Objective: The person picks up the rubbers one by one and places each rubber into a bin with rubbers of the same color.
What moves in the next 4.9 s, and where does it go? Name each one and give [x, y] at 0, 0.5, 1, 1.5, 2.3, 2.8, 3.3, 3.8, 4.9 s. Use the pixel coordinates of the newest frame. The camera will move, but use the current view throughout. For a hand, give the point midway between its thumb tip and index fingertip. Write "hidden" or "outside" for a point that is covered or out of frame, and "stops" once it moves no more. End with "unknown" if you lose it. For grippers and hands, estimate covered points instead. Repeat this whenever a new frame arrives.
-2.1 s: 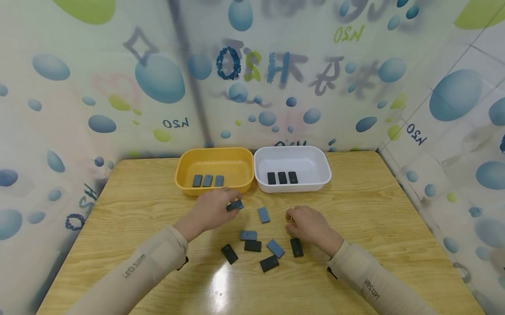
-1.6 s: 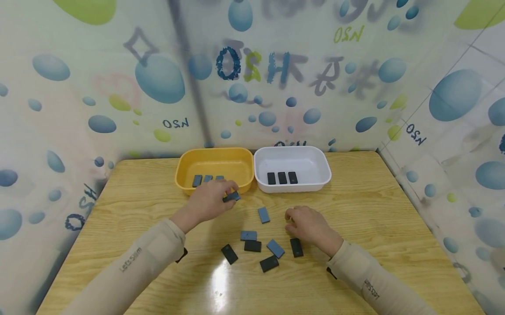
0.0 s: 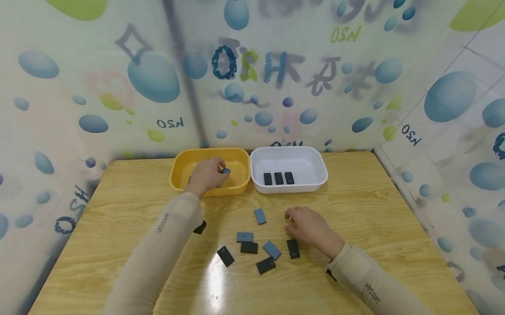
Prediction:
blue rubber: [226, 171] [227, 176] [227, 178] stops
left hand: [222, 172] [222, 175] [223, 179] [222, 182] [223, 172] [216, 172] [212, 175] [219, 191] [225, 218]
right hand: [281, 225] [283, 225] [284, 225] [284, 225] [284, 225] [283, 225] [283, 226] [284, 227] [286, 242]

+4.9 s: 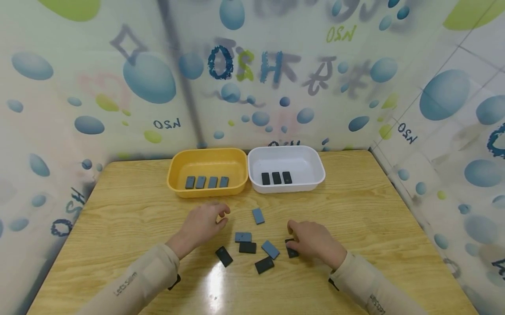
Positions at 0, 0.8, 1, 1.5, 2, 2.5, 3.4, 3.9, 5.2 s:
black rubber: [291, 249] [290, 246] [289, 245] [289, 241] [291, 232] [293, 218] [298, 187] [295, 173] [296, 174]
left hand: [224, 218] [224, 216] [223, 216] [223, 217] [222, 219] [222, 219] [219, 220] [217, 221] [214, 223]
right hand: [285, 241] [282, 246] [282, 246] [283, 244] [285, 235] [287, 221] [291, 188] [289, 174] [292, 175]

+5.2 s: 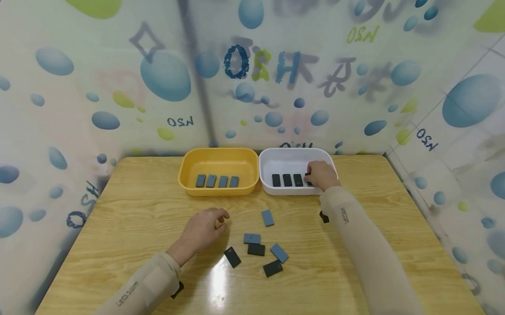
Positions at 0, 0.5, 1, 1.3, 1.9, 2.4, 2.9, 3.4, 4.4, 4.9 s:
left hand: [223, 223] [222, 223] [222, 223] [224, 224] [231, 226] [239, 229] [245, 235] [249, 240] [250, 239] [246, 234]
right hand: [303, 178] [303, 178] [304, 170] [306, 168] [303, 177] [300, 197] [298, 214] [296, 219] stops

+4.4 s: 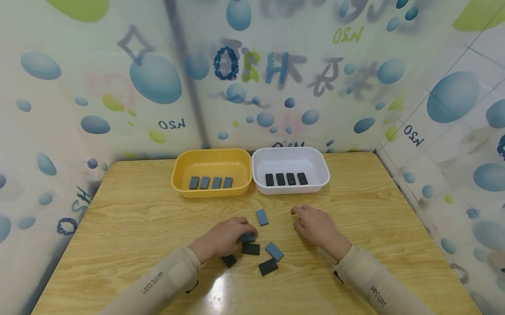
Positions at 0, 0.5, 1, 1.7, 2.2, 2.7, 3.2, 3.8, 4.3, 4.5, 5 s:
blue rubber: [247, 237] [243, 231] [235, 220] [225, 192] [209, 169] [203, 164] [198, 166] stops
left hand: [245, 239] [241, 234] [235, 223] [224, 195] [207, 170] [201, 164] [195, 166] [195, 168] [195, 169] [195, 168] [194, 160]

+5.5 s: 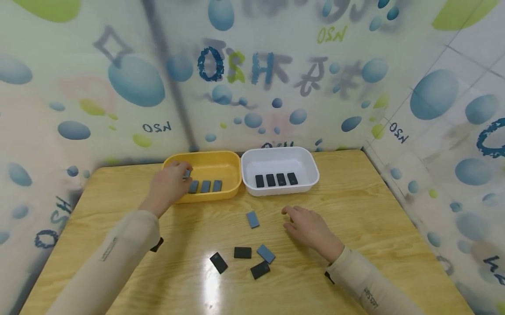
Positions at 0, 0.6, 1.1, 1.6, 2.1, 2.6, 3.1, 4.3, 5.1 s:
black rubber: [243, 253] [243, 253] [243, 253] [243, 253] [243, 253] [241, 253] [240, 253] [240, 251] [253, 234]
left hand: [187, 175] [207, 199] [212, 214] [214, 221] [215, 226] [217, 229] stops
right hand: [280, 220] [277, 222] [265, 230] [244, 245] [235, 252] [233, 256] [232, 256] [234, 251] [244, 235]

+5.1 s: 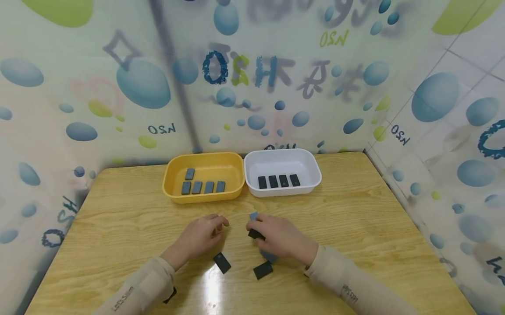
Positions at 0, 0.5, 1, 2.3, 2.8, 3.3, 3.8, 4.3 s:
black rubber: [256, 234] [270, 215] [279, 194] [266, 163] [263, 167] [261, 170] stops
left hand: [221, 231] [222, 231] [226, 231] [241, 230] [238, 231] stops
right hand: [247, 236] [260, 216] [269, 195] [259, 166] [256, 164] [254, 167] stops

